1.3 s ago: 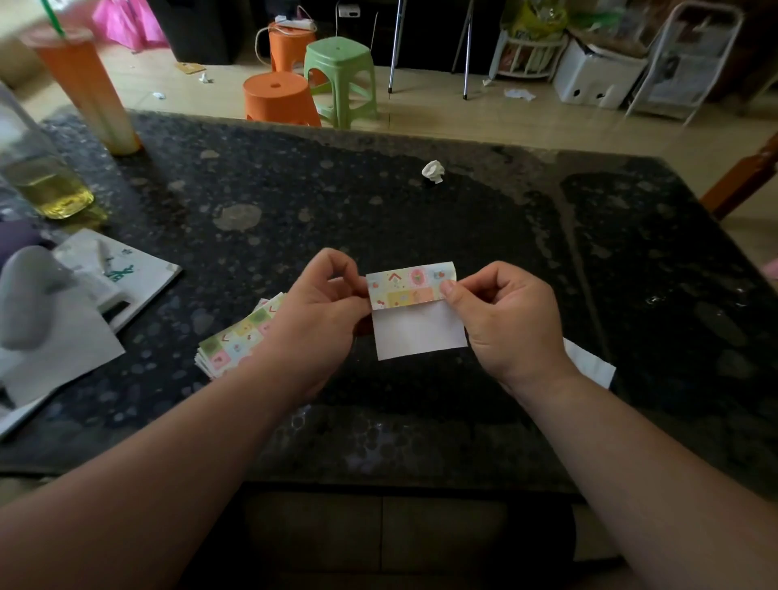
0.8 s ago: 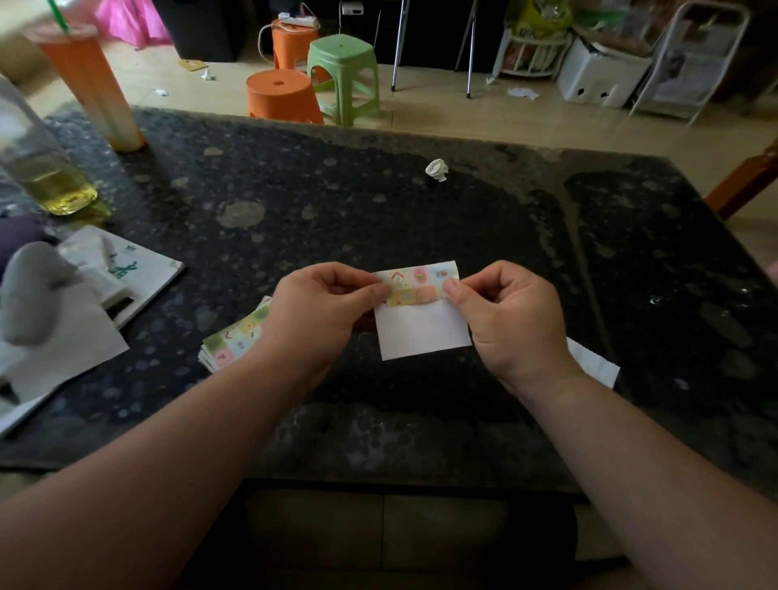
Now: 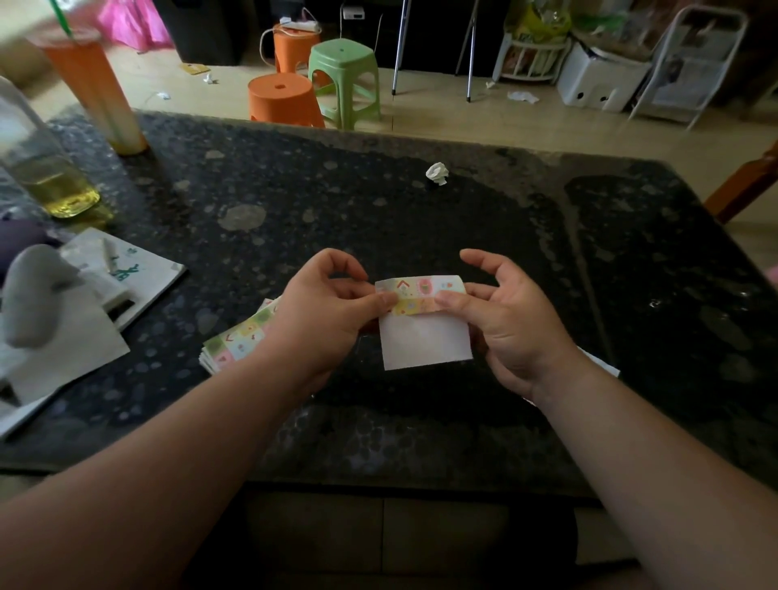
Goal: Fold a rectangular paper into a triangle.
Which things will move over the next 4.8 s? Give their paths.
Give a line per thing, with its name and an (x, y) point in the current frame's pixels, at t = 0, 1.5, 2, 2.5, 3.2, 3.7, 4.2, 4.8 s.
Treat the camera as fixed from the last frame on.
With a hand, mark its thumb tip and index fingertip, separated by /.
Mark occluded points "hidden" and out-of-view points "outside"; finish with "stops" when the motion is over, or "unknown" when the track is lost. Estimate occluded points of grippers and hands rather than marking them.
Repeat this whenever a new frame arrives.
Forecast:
patterned paper sheet: (424, 321) (394, 378) (418, 355) (423, 362) (433, 350) (437, 343) (431, 371) (444, 353)
left hand: (393, 296)/(370, 277) (377, 337)/(362, 307) (393, 320)/(383, 295) (397, 342)/(401, 341) (399, 333)/(407, 328) (405, 329)/(406, 333) (435, 339)/(434, 355) (428, 316)/(413, 347)
right hand: (432, 295)/(461, 251) (450, 368)/(456, 374) (441, 347)/(438, 355) (440, 341)/(459, 353) (445, 318)/(444, 336) (448, 310)/(452, 335) (436, 332)/(438, 349) (451, 316)/(458, 337)

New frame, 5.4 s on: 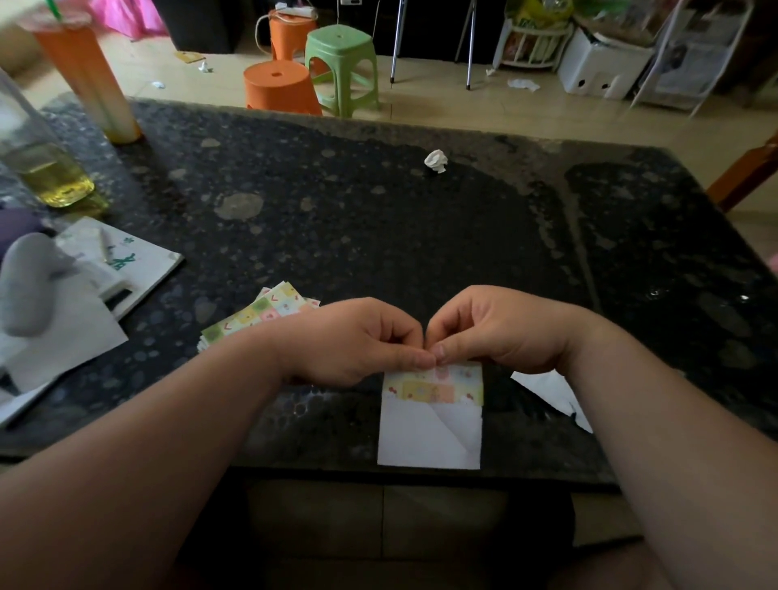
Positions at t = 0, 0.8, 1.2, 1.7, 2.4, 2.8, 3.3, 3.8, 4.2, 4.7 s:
patterned paper sheet: (432, 414) (424, 372) (431, 335) (429, 305) (449, 318) (451, 314) (449, 301) (420, 357) (410, 366) (411, 356)
left hand: (428, 356)/(405, 373) (413, 327)/(405, 341) (394, 333)/(394, 338) (388, 309)/(391, 315) (400, 303)/(391, 289) (400, 317)/(405, 305) (381, 312)/(404, 287) (390, 361)/(398, 343) (388, 380)/(387, 378) (385, 364)/(387, 365)
right hand: (427, 356)/(425, 365) (429, 352)/(419, 353) (430, 324)/(431, 317) (461, 331)/(431, 281) (459, 279)/(449, 264) (458, 275)/(451, 270) (508, 300)/(469, 279) (441, 373)/(423, 327) (423, 391)/(412, 375) (406, 372)/(391, 367)

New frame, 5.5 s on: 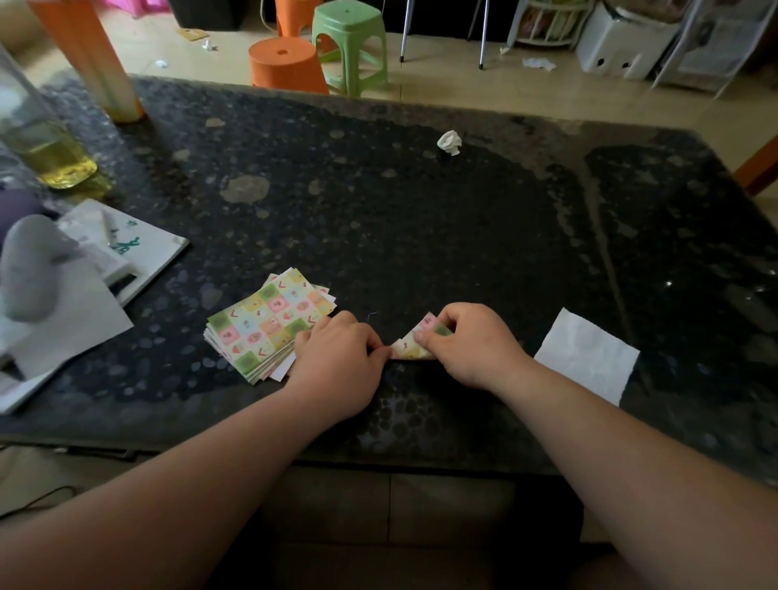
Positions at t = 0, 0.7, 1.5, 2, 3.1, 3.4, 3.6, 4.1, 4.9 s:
patterned paper sheet: (419, 343) (426, 365) (410, 365) (406, 368) (407, 368) (408, 367) (409, 367) (423, 350) (425, 363)
left hand: (391, 335)/(385, 348) (393, 363)/(394, 355) (391, 346)/(391, 350) (425, 449)/(389, 379) (441, 440)/(412, 350) (441, 436)/(414, 348) (441, 435)/(414, 347) (456, 467)/(426, 356) (437, 417)/(407, 340)
right hand: (414, 326)/(431, 339) (429, 369)/(428, 359) (399, 344)/(409, 365) (408, 342)/(402, 353) (408, 337)/(409, 339) (408, 335)/(410, 339) (407, 336)/(409, 338) (401, 396)/(384, 350) (436, 404)/(422, 363)

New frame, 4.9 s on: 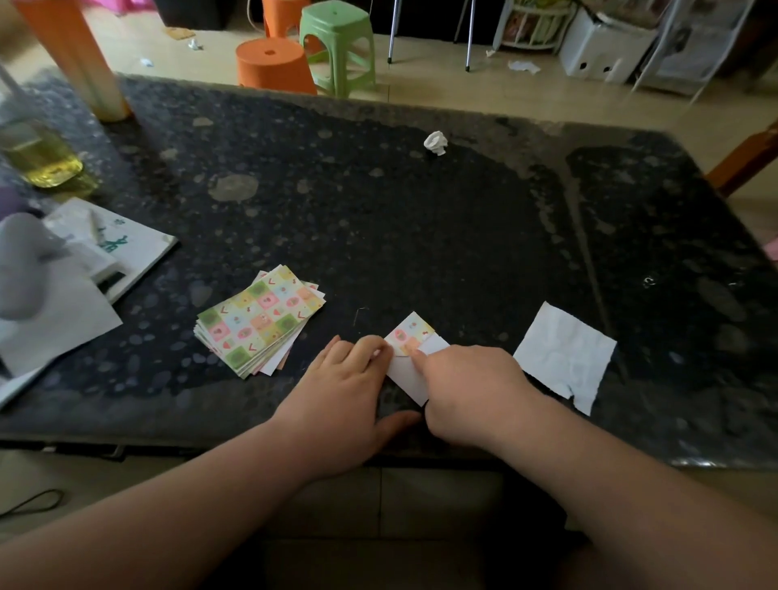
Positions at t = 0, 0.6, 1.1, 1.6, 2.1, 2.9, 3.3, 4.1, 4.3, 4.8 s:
patterned paper sheet: (412, 355) (412, 347) (412, 335) (410, 334) (410, 332) (409, 336) (414, 334) stops
left hand: (423, 406)/(395, 333) (393, 362)/(396, 337) (382, 336)/(388, 323) (388, 348)/(398, 343) (435, 402)/(410, 334) (455, 443)/(432, 356) (460, 465)/(440, 354) (455, 465)/(436, 353) (457, 466)/(441, 356) (441, 386)/(426, 353)
right hand: (424, 395)/(410, 356) (431, 372)/(425, 364) (426, 328)/(433, 281) (424, 321)/(430, 302) (423, 319)/(427, 308) (424, 319)/(423, 310) (429, 348)/(409, 330) (470, 390)/(443, 328) (479, 387)/(453, 327) (441, 347)/(447, 343)

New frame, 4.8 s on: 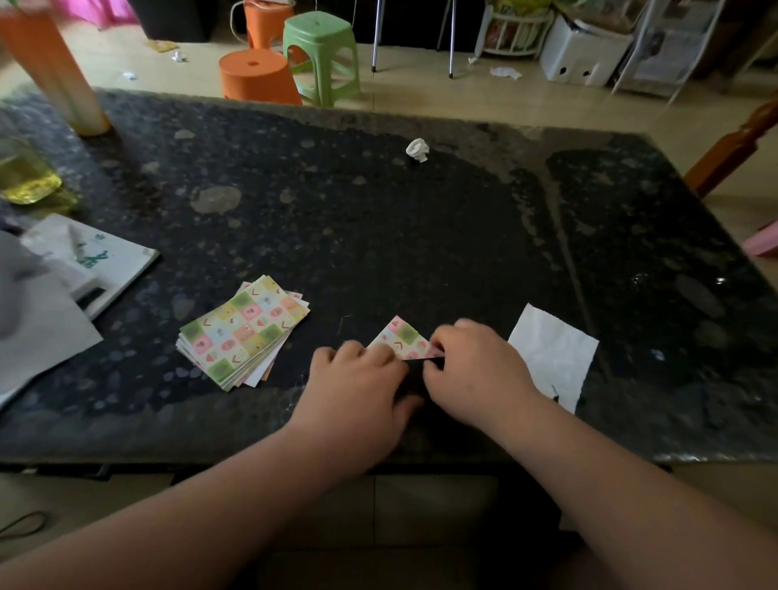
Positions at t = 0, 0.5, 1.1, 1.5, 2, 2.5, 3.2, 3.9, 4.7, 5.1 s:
patterned paper sheet: (400, 341) (405, 339) (415, 320) (402, 359) (417, 366) (411, 359) (416, 365) (402, 320) (366, 348) (386, 339)
left hand: (424, 391)/(409, 359) (390, 343)/(378, 361) (365, 323)/(391, 312) (374, 337)/(375, 343) (406, 335)/(403, 343) (391, 334)/(389, 339) (394, 333)/(401, 344) (386, 294)/(402, 303) (393, 309)/(400, 314) (371, 322)/(377, 327)
right hand: (424, 353)/(431, 348) (401, 345)/(419, 352) (441, 319)/(426, 314) (443, 312)/(434, 291) (406, 335)/(402, 345) (450, 339)/(442, 348) (400, 337)/(405, 348) (403, 297)/(395, 307) (402, 311)/(400, 316) (428, 305)/(424, 315)

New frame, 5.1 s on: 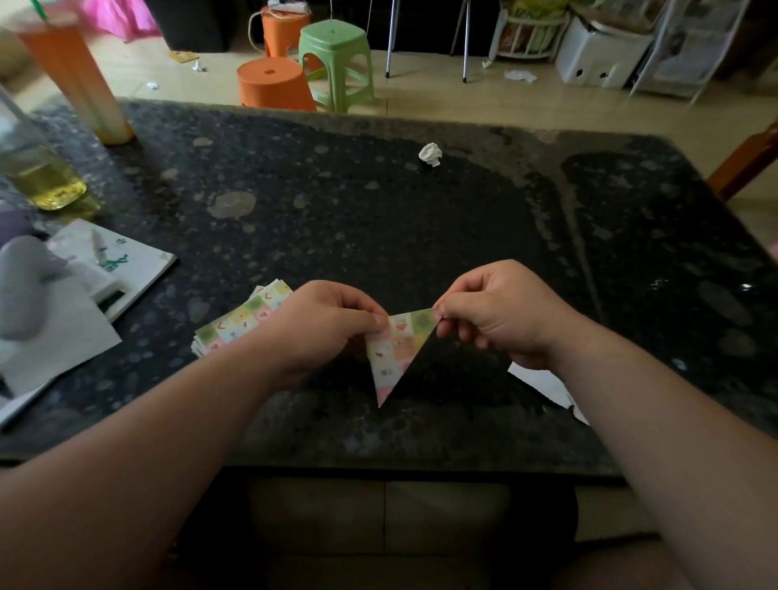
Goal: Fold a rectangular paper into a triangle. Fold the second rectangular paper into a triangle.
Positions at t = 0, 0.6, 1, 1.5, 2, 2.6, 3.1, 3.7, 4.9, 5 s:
patterned paper sheet: (396, 344) (397, 329) (396, 322) (388, 283) (407, 293) (412, 273) (419, 262) stops
patterned paper sheet: (243, 317) (243, 317) (243, 317) (243, 317) (243, 317) (243, 317) (220, 311) (207, 313) (445, 295) (444, 274)
left hand: (382, 327)/(387, 332) (396, 310)/(396, 325) (377, 308)/(390, 317) (368, 316)/(389, 311) (344, 228)/(392, 278) (278, 243)/(285, 276) (275, 337)/(247, 299) (266, 331)/(252, 299) (401, 293)/(398, 274) (397, 295)/(398, 277)
right hand: (440, 310)/(436, 320) (443, 308)/(438, 317) (446, 311)/(438, 286) (430, 296)/(428, 314) (436, 279)/(430, 287) (423, 268)/(423, 263) (281, 325)/(298, 306) (278, 316)/(302, 304) (448, 286)/(447, 276) (449, 286)/(444, 284)

